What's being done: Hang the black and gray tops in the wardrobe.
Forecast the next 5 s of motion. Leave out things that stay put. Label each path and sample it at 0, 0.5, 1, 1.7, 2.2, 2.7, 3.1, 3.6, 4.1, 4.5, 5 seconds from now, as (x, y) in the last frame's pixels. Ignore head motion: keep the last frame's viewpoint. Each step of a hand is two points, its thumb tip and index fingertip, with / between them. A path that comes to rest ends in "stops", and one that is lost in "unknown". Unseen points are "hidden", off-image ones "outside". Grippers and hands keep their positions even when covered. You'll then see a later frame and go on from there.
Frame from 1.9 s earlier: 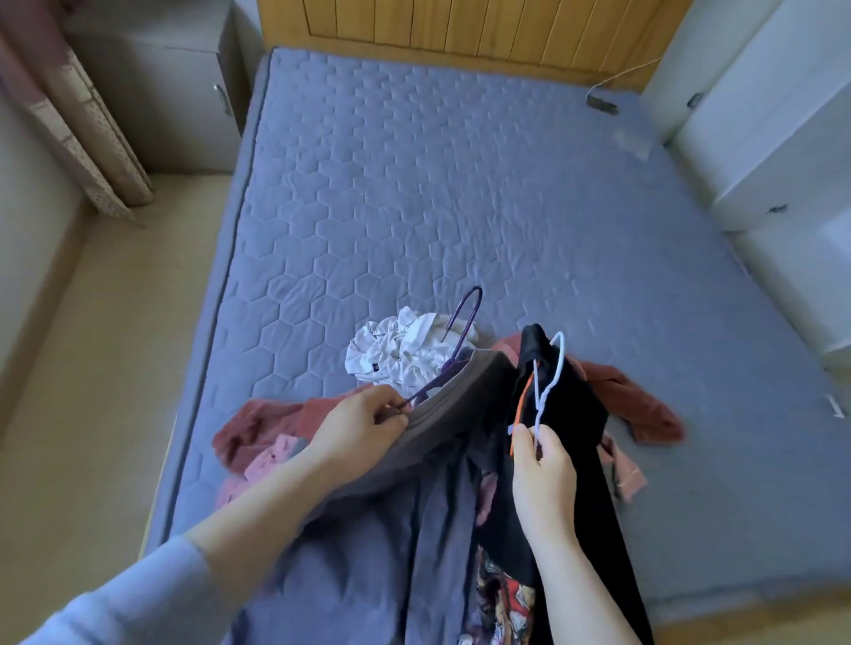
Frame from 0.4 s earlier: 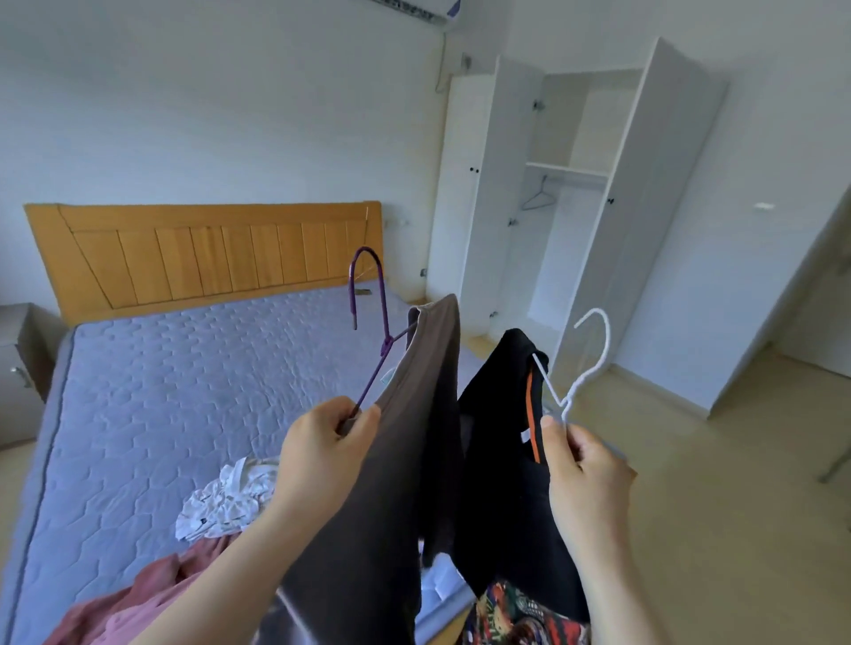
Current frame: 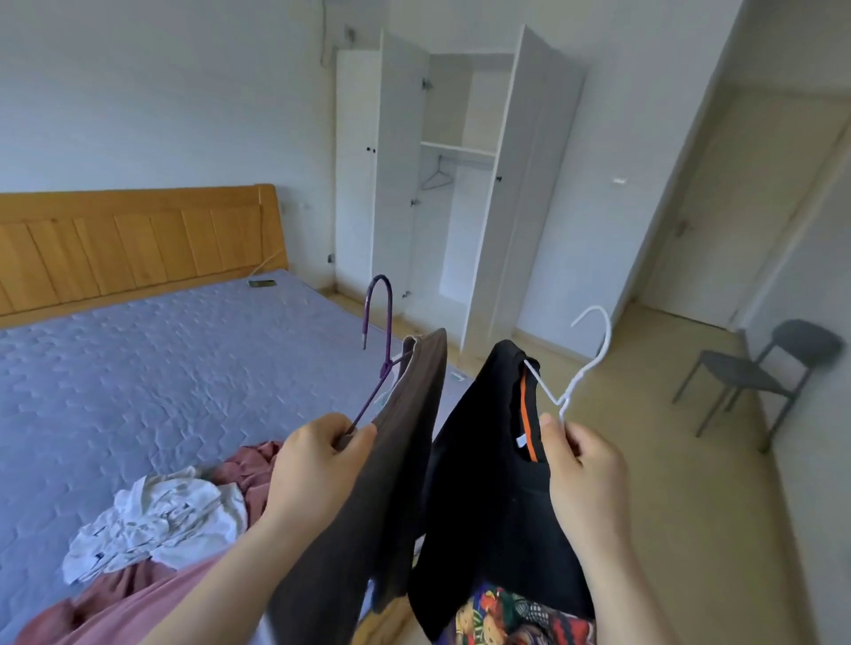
gray T-shirt on a dark purple hanger: (362, 519) (535, 454) (615, 396) (644, 322) (662, 303) (644, 280) (637, 269) (611, 259) (575, 247) (547, 243) (510, 238)
black top with patterned sleeves on a white hanger: (495, 519) (640, 471) (707, 415) (712, 340) (721, 316) (691, 292) (675, 278) (643, 262) (600, 246) (565, 238) (523, 232)
left hand: (363, 423)/(332, 454) (527, 367)/(507, 393) (606, 330)/(587, 351) (645, 284)/(630, 299) (654, 267)/(644, 282) (638, 250)/(630, 262) (634, 245)/(625, 255) (603, 238)/(597, 248) (566, 231)/(566, 238) (537, 227)/(536, 234) (498, 223)/(500, 232)
right hand: (550, 416)/(530, 447) (689, 386)/(670, 414) (735, 351)/(730, 381) (751, 300)/(746, 321) (746, 278)/(744, 298) (715, 260)/(718, 276) (694, 251)/(697, 264) (648, 239)/(655, 249) (600, 227)/(610, 233) (562, 219)/(567, 227) (515, 214)/(522, 221)

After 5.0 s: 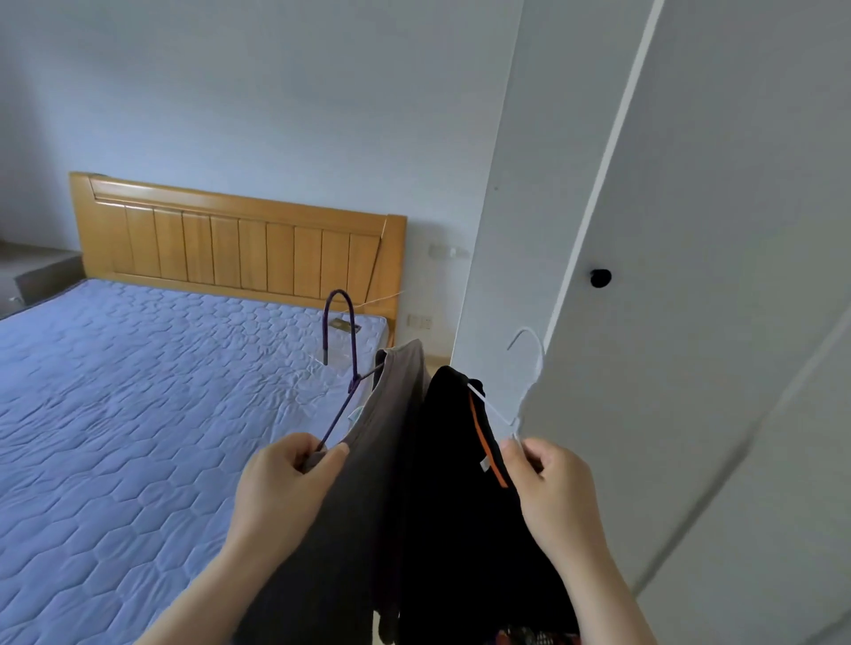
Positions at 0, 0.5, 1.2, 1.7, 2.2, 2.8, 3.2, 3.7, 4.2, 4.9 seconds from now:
gray T-shirt on a dark purple hanger: (343, 532) (338, 386) (402, 311) (456, 283) (516, 280) (555, 273) (569, 271) (585, 274) stops
black top with patterned sleeves on a white hanger: (472, 545) (419, 393) (459, 320) (498, 297) (555, 306) (595, 304) (612, 302) (636, 292) (647, 285) (642, 301)
left hand: (341, 440)/(305, 478) (346, 340)/(320, 354) (406, 281)/(394, 293) (470, 259)/(457, 269) (527, 261)/(511, 265) (570, 259)/(556, 257) (589, 254)/(577, 258) (599, 253)/(587, 260) stops
right hand: (505, 437)/(524, 487) (459, 334)/(468, 360) (487, 283)/(491, 300) (538, 270)/(530, 283) (594, 273)/(588, 291) (633, 270)/(624, 285) (658, 267)/(647, 276) (686, 253)/(676, 265) (703, 242)/(691, 250) (700, 259)/(688, 268)

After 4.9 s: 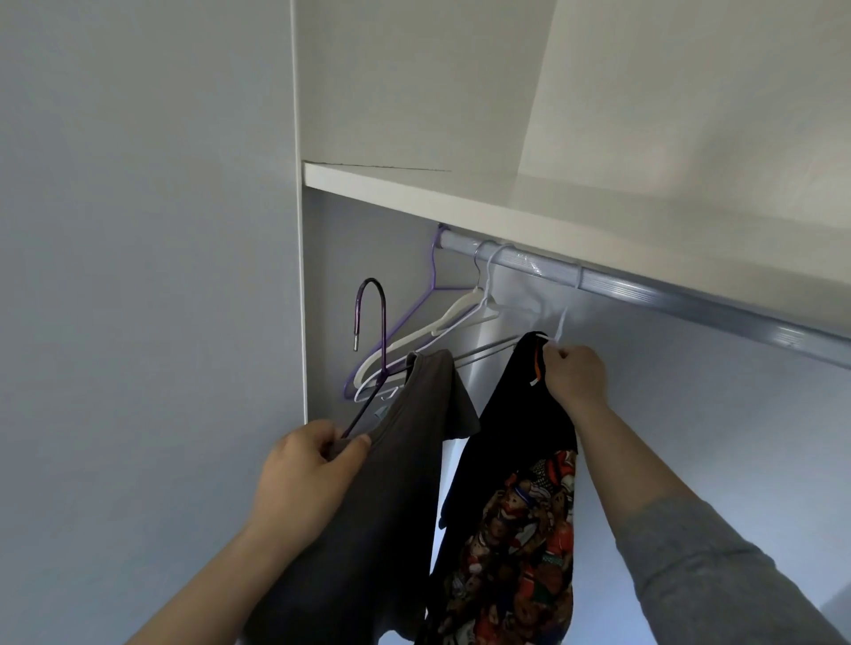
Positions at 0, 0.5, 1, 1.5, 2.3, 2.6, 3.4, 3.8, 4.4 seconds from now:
gray T-shirt on a dark purple hanger: (370, 525) (346, 555) outside outside outside outside outside outside (615, 604)
black top with patterned sleeves on a white hanger: (512, 499) (492, 501) (492, 501) (492, 501) (536, 467) (537, 454) (508, 489) (496, 516) (497, 512)
left hand: (363, 429)/(338, 462) (321, 450)/(295, 492) (260, 527)/(208, 557) (391, 636)/outside (681, 570)/(688, 530) (696, 530)/(706, 463) (593, 507)/(586, 517) (544, 495)/(537, 496) (508, 479)/(506, 481)
right hand: (550, 345)/(553, 379) (459, 403)/(462, 369) (421, 492)/(429, 505) outside outside outside outside (799, 607)/(774, 626) (689, 401)/(666, 429)

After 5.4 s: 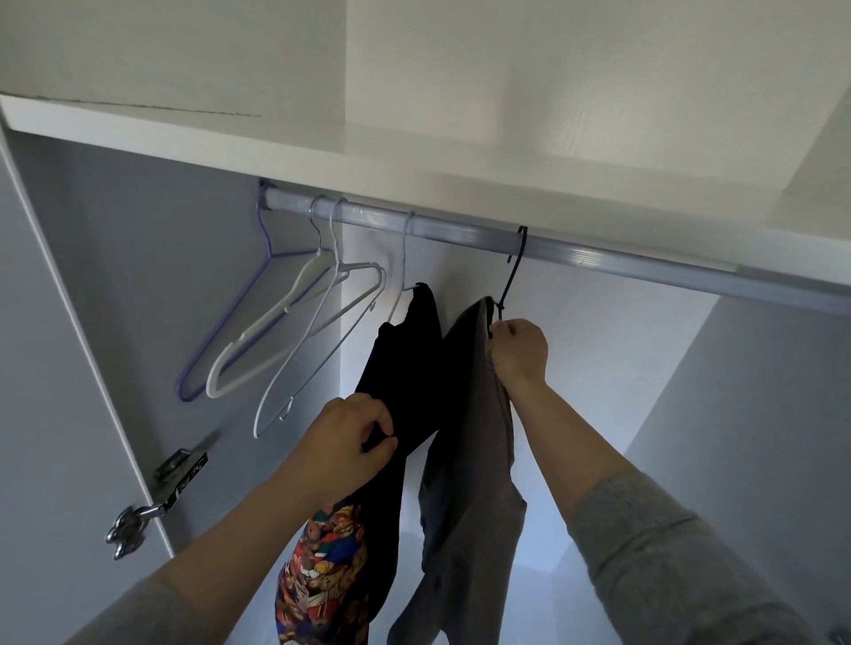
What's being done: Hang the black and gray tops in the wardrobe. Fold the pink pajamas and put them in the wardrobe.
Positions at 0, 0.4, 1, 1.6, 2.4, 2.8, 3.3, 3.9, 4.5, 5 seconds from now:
gray T-shirt on a dark purple hanger: (472, 492) (483, 492) (484, 478) (484, 478) hidden hidden hidden hidden hidden hidden
black top with patterned sleeves on a white hanger: (370, 465) (373, 472) (397, 472) (397, 472) hidden hidden hidden hidden hidden hidden
left hand: (393, 436)/(392, 432) (399, 441)/(398, 433) (412, 508)/(417, 494) unknown
right hand: (506, 328)/(495, 347) (503, 335)/(495, 342) (577, 496)/(584, 474) unknown

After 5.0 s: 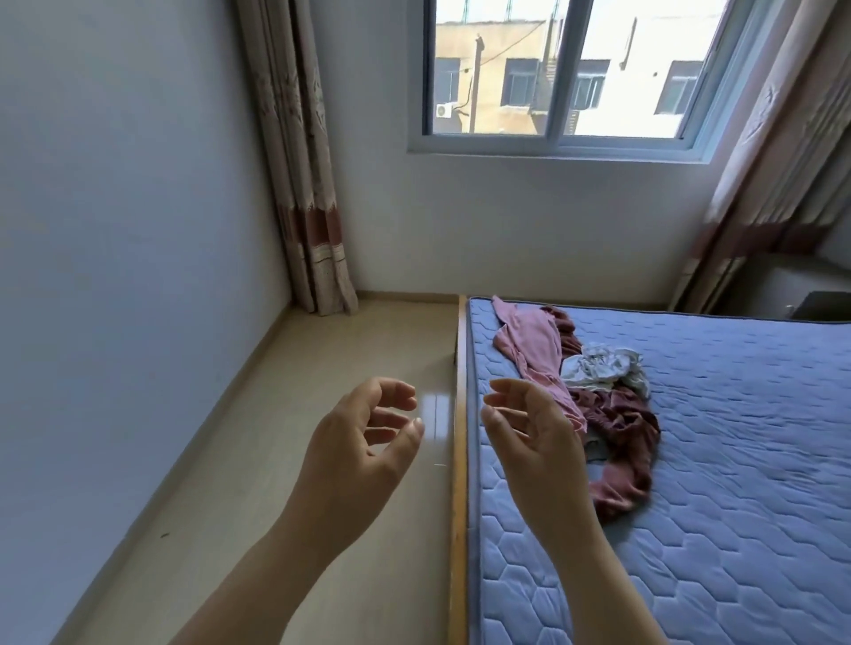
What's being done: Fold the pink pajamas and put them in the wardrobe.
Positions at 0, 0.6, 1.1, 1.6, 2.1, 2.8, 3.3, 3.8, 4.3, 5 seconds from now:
left hand: (419, 421)/(417, 398) (398, 312)/(400, 299) (452, 290)/(454, 279) (483, 264)/(486, 255) (478, 251)/(481, 243) (509, 251)/(512, 248) (510, 260)/(514, 259) (497, 284)/(500, 285) (492, 299)/(494, 300) (508, 326)/(511, 323)
right hand: (483, 410)/(487, 388) (458, 335)/(465, 323) (503, 316)/(508, 308) (531, 287)/(534, 280) (512, 279)/(515, 273) (534, 275)/(536, 271) (522, 282)/(524, 280) (499, 312)/(500, 315) (492, 332)/(494, 335) (511, 334)/(512, 336)

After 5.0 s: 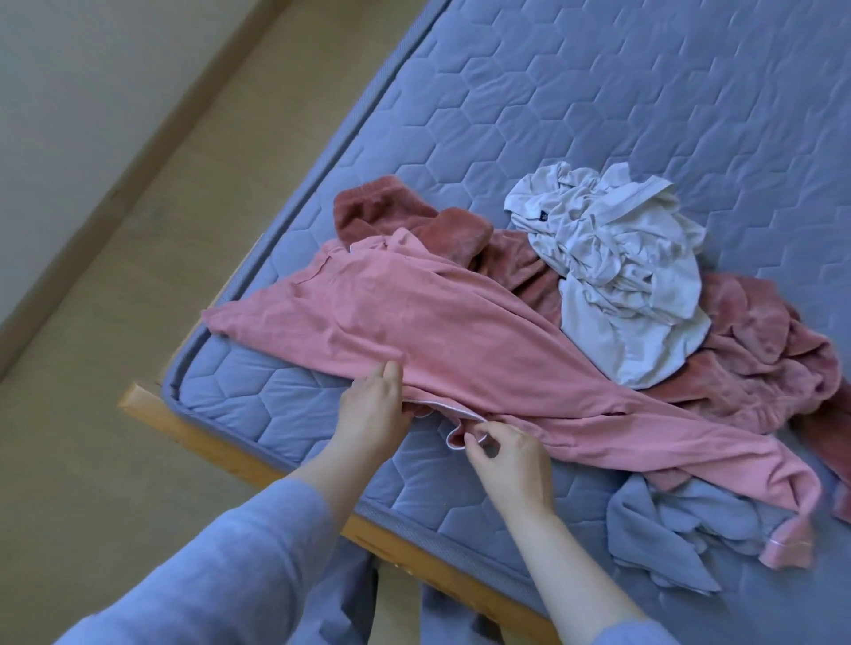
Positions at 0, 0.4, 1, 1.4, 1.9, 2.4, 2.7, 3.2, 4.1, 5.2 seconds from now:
pink button-up pajama top: (445, 339) (451, 336) (512, 359) (758, 363) hidden hidden hidden hidden hidden hidden
left hand: (411, 408)/(394, 382) (393, 382)/(387, 388) (453, 300)/(441, 307) unknown
right hand: (468, 437)/(471, 433) (458, 452)/(476, 413) (643, 397)/(640, 394) unknown

